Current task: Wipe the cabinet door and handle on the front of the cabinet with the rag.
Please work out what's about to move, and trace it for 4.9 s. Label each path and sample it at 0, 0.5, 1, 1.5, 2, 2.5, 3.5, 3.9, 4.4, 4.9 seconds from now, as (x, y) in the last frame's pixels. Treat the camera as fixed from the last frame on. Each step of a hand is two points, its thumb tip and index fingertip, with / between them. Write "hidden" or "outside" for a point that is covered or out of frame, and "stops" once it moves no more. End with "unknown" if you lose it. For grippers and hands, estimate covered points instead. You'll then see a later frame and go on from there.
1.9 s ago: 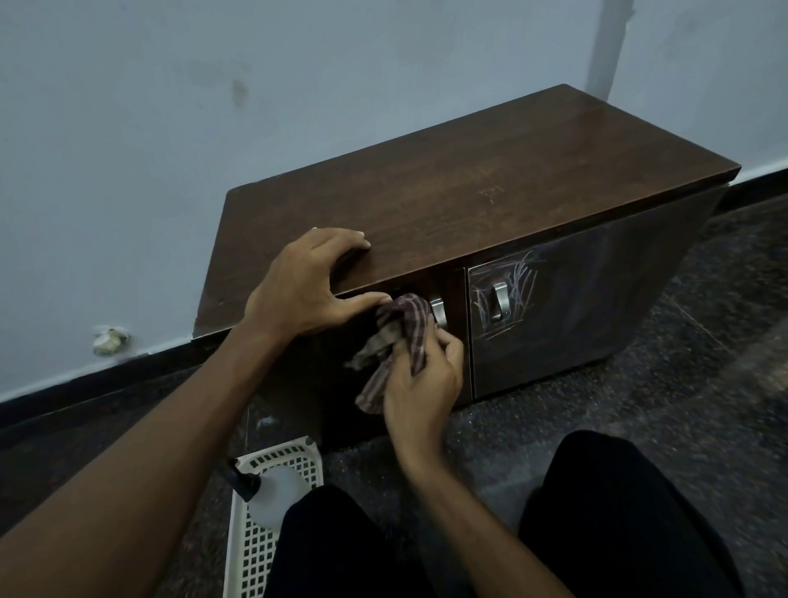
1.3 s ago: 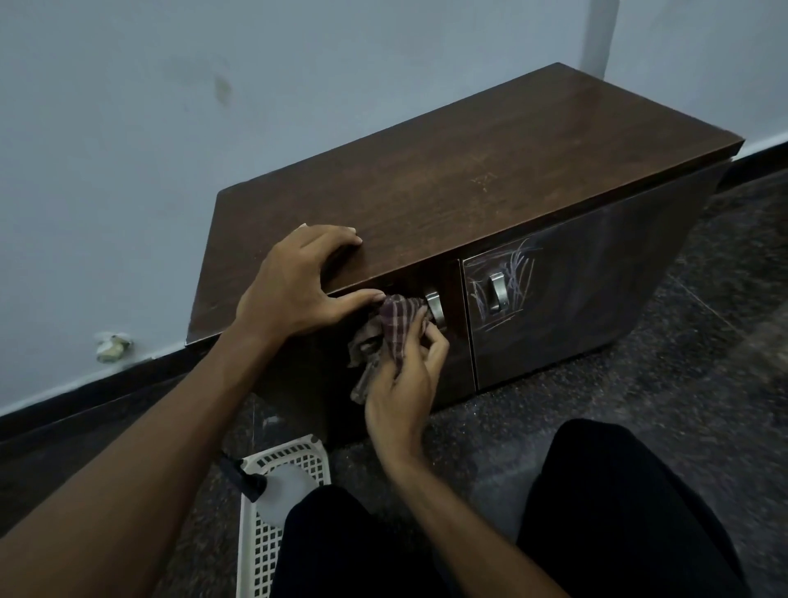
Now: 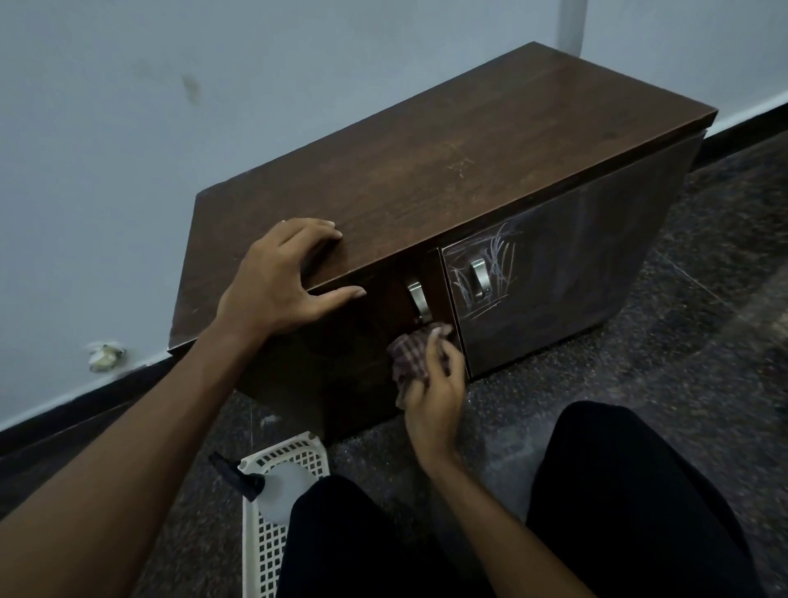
maroon checked rag: (414, 355) (369, 364) (367, 358) (397, 319) (414, 310) (433, 328) (440, 346) (385, 359) (356, 321) (361, 351)
left hand: (362, 292)/(339, 238) (362, 291)/(338, 237) (363, 292)/(339, 237) (361, 293)/(338, 238) (360, 294)/(338, 238) (362, 294)/(337, 240) (362, 294)/(336, 239) (360, 293)/(334, 240) (350, 264)/(333, 238) (337, 254)/(334, 236)
right hand: (421, 368)/(435, 327) (382, 379)/(389, 332) (380, 372)/(384, 327) (407, 333)/(419, 288) (436, 329)/(435, 278) (440, 343)/(429, 295) (451, 363)/(455, 320) (375, 366)/(379, 352) (363, 327)/(360, 292) (371, 359)/(367, 318)

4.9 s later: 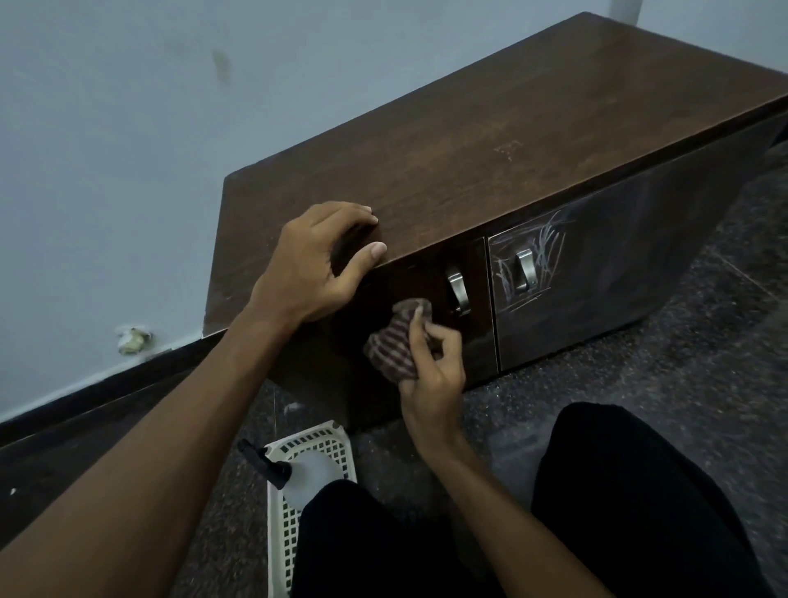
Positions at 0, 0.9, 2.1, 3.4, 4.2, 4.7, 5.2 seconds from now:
maroon checked rag: (395, 344) (463, 331) (475, 302) (475, 286) (473, 305) (516, 279) (552, 262)
left hand: (377, 241)/(372, 223) (399, 290)/(378, 223) (404, 285)/(378, 221) (404, 286)/(379, 222) (403, 285)/(379, 221) (405, 282)/(385, 215) (406, 283)/(388, 212)
right hand: (404, 352)/(403, 310) (477, 327)/(489, 302) (486, 312)/(485, 302) (482, 284)/(501, 246) (482, 306)/(494, 271) (531, 278)/(561, 230) (576, 253)/(595, 217)

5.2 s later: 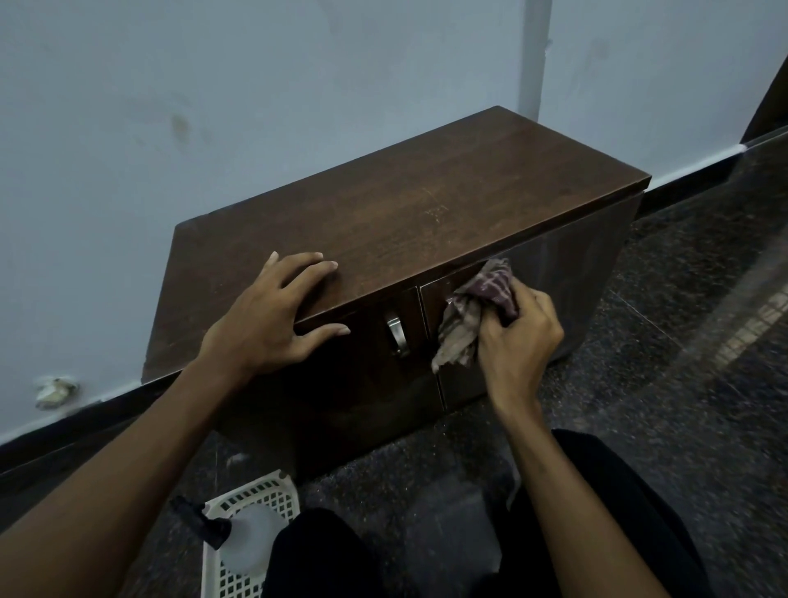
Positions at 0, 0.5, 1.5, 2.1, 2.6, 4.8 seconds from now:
maroon checked rag: (475, 307) (413, 328) (477, 339) (476, 335) (477, 339) (455, 363)
right hand: (493, 299)/(506, 270) (424, 328)/(428, 293) (491, 343)/(487, 307) (480, 329)/(477, 299) (491, 329)/(485, 300) (474, 356)/(482, 339)

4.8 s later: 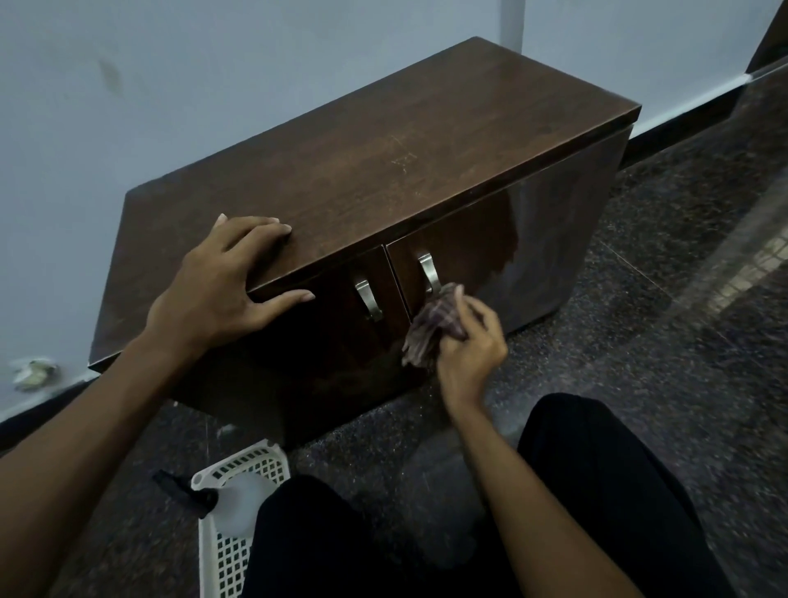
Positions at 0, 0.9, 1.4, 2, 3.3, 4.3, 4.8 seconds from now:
maroon checked rag: (435, 324) (468, 292) (450, 332) (446, 296) (465, 310) (430, 290) (436, 291)
right hand: (454, 317)/(462, 299) (486, 280)/(498, 256) (461, 336)/(445, 312) (459, 297)/(456, 263) (478, 322)/(473, 282) (438, 285)/(443, 250) (451, 285)/(445, 253)

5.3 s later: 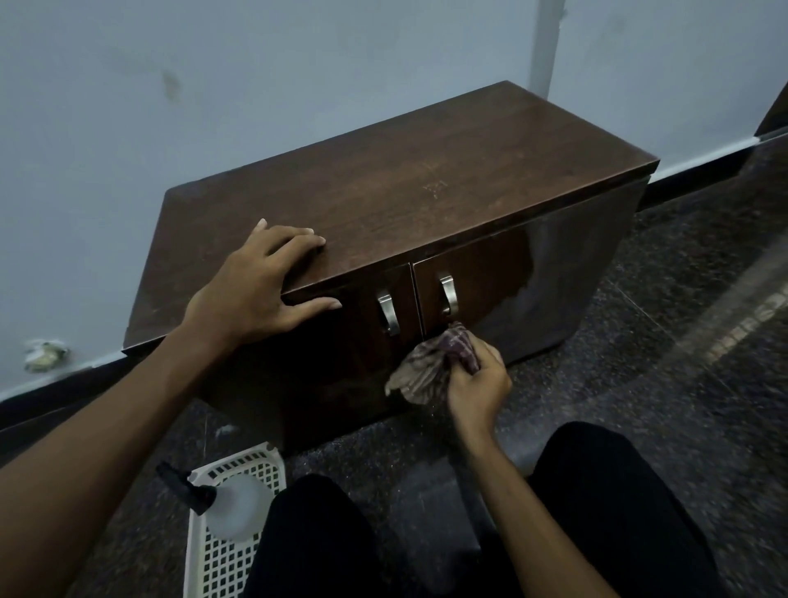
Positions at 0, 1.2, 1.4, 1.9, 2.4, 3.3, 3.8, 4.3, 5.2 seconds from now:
maroon checked rag: (433, 363) (432, 306) (428, 303) (422, 341) (374, 329) (380, 334) (390, 357) (384, 364) (344, 380)
right hand: (457, 358)/(460, 330) (448, 298)/(459, 286) (444, 300)/(453, 280) (427, 348)/(436, 318) (374, 338)/(381, 301) (384, 329)/(391, 300) (391, 354)/(403, 327) (404, 359)/(407, 336) (347, 382)/(347, 361)

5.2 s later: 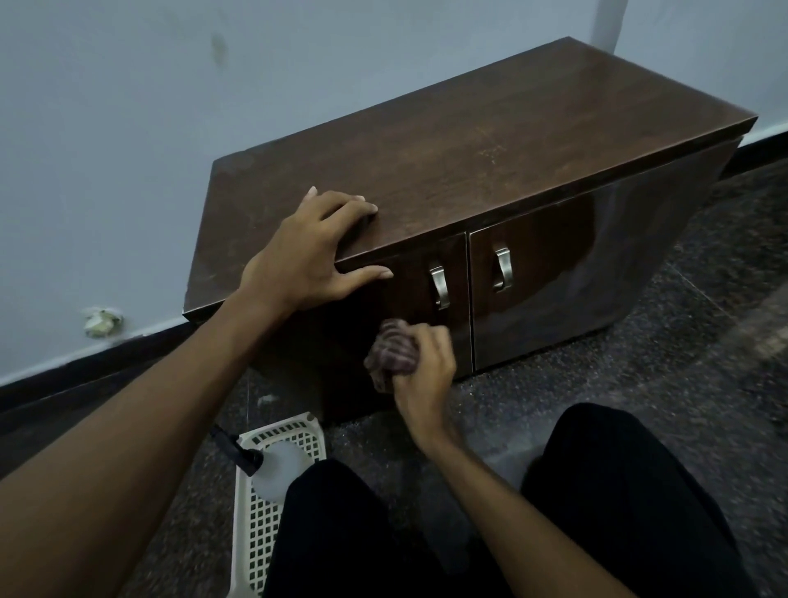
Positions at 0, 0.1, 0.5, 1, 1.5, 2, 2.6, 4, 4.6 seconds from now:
maroon checked rag: (390, 353) (371, 359) (403, 283) (451, 338) (412, 360) (456, 346) (558, 287) (569, 296) (447, 258)
left hand: (386, 272)/(369, 211) (385, 271)/(371, 212) (359, 224)/(362, 204) (382, 251)/(364, 212) (385, 277)/(372, 214) stops
right hand: (393, 355)/(394, 334) (369, 363)/(376, 331) (428, 261)/(430, 246) (469, 344)/(484, 324) (434, 366)/(436, 345) (475, 346)/(481, 335) (591, 283)/(592, 279) (592, 293)/(597, 282) (458, 246)/(470, 225)

